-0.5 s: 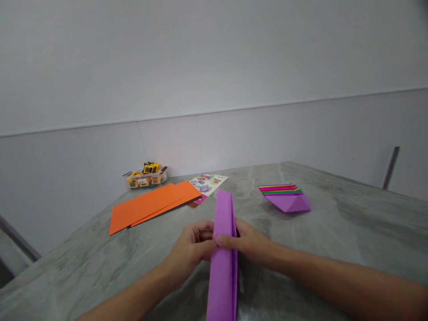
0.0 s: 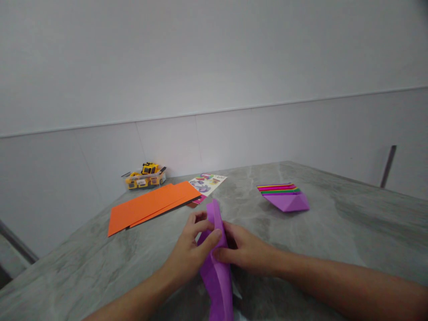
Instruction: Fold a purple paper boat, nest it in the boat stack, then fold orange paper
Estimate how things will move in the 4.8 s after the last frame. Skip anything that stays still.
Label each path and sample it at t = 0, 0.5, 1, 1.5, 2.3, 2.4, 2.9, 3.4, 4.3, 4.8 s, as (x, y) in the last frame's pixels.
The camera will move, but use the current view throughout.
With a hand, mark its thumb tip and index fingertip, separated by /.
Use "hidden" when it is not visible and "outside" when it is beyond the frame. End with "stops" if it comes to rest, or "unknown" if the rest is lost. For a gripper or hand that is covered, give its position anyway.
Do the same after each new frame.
purple paper sheet: (217, 260) (216, 251) (213, 252) (209, 248) (215, 274) (216, 274) (217, 278) (216, 272) (216, 279) (213, 276)
left hand: (221, 232)/(221, 239) (205, 217)/(209, 226) (203, 216)/(202, 228) (197, 215)/(198, 226) (217, 229)/(210, 251) (217, 229)/(208, 251) (217, 232)/(209, 260) (212, 224)/(213, 240) (218, 239)/(222, 259) (213, 234)/(207, 254)
right hand: (218, 258)/(205, 238) (210, 256)/(208, 251) (212, 258)/(213, 260) (212, 251)/(212, 277) (211, 251)/(228, 279) (212, 251)/(228, 281) (216, 241)/(230, 272) (212, 241)/(227, 261) (222, 225)/(228, 266) (214, 249)/(230, 295)

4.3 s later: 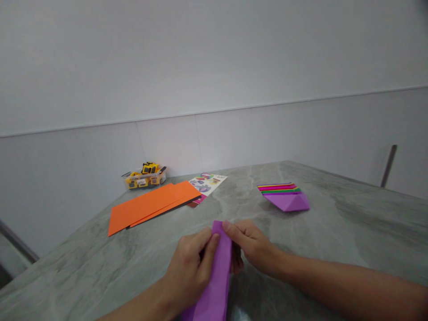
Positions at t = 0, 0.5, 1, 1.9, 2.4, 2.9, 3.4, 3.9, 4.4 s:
purple paper sheet: (217, 278) (213, 276) (215, 274) (212, 265) (208, 257) (206, 241) (199, 232) (197, 228) (194, 232)
left hand: (219, 239)/(222, 258) (213, 233)/(208, 254) (213, 234)/(207, 254) (204, 219)/(199, 241) (191, 213)/(189, 233) (183, 204)/(181, 224) (177, 201)/(181, 215) (176, 199)/(180, 208) (177, 196)/(181, 206)
right hand: (223, 224)/(229, 266) (215, 248)/(231, 294) (215, 265)/(231, 313) (209, 273)/(236, 312) (212, 272)/(238, 300) (218, 243)/(233, 259) (220, 231)/(233, 249) (219, 235)/(228, 250) (220, 250)/(230, 264)

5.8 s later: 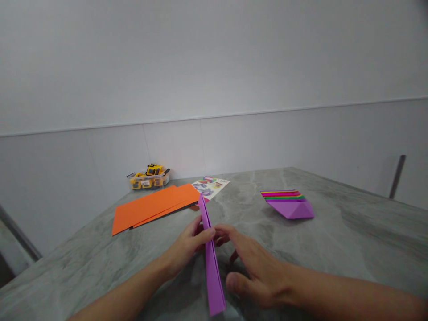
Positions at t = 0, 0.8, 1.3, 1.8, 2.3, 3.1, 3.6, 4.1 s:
purple paper sheet: (211, 254) (219, 255) (219, 252) (218, 251) (220, 248) (225, 263) (223, 271) (228, 268)
left hand: (216, 230)/(219, 221) (219, 250)/(228, 226) (202, 258)/(223, 228) (204, 251)/(223, 231) (206, 246)/(221, 236) (209, 254)/(217, 237) (210, 255)/(222, 242) (221, 252)/(227, 242)
right hand: (225, 288)/(212, 233) (227, 258)/(212, 226) (235, 253)/(219, 217) (232, 246)/(218, 221) (236, 245)/(218, 219) (242, 257)/(219, 219) (241, 255)/(219, 234) (230, 240)/(214, 223)

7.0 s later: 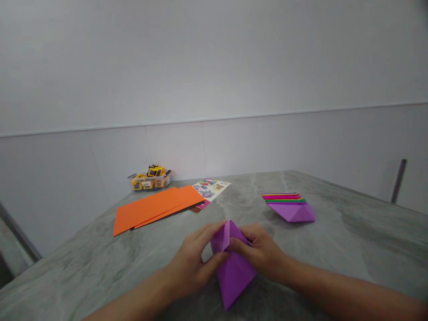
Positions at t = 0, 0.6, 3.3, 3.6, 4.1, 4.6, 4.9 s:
purple paper sheet: (233, 265) (241, 275) (215, 228) (225, 239) (230, 246) (227, 228) (232, 232)
left hand: (223, 256)/(228, 226) (227, 255)/(235, 255) unknown
right hand: (226, 242)/(240, 256) (226, 247)/(243, 258) (218, 217)/(218, 221) (221, 220)/(227, 229) (226, 210)/(225, 226) (237, 199)/(239, 218) (239, 199)/(243, 219)

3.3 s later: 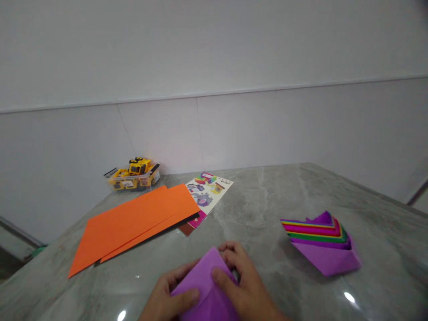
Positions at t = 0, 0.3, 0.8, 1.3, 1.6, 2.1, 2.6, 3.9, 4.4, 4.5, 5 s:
purple paper sheet: (209, 291) outside outside (228, 309) (236, 317) (232, 306) outside (223, 275) (226, 275) (230, 277) (240, 298)
right hand: (215, 272)/(214, 269) (219, 276)/(227, 289) (227, 264)/(225, 278) (247, 253)/(248, 281) (251, 254)/(255, 282) (253, 254)/(257, 288) (255, 248)/(258, 282) (239, 278)/(237, 269) (243, 284)/(239, 287) (246, 266)/(239, 266) (247, 265)/(241, 268)

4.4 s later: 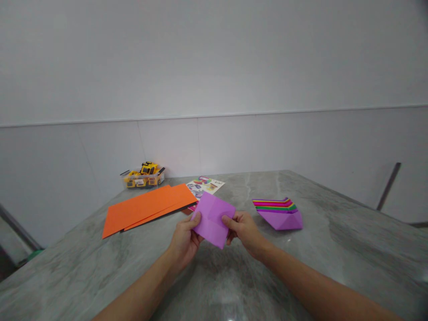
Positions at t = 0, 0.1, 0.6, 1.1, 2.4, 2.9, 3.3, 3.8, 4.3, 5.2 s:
purple paper sheet: (213, 219) (216, 221) (221, 231) (208, 231) (212, 235) (215, 233) (216, 232) (222, 224) stops
left hand: (203, 215)/(206, 214) (211, 220)/(212, 221) (222, 234)/(223, 233) (197, 209)/(203, 226) (196, 208)/(200, 224) (199, 208)/(202, 222) (205, 211)/(207, 222) (222, 229)/(223, 233) stops
right hand: (221, 216)/(221, 227) (225, 210)/(222, 219) (225, 212)/(223, 219) (210, 235)/(213, 239) (210, 231)/(212, 237) (214, 225)/(215, 231) (221, 214)/(220, 219) (221, 225)/(218, 220) (225, 215)/(225, 212) (220, 223)/(220, 221)

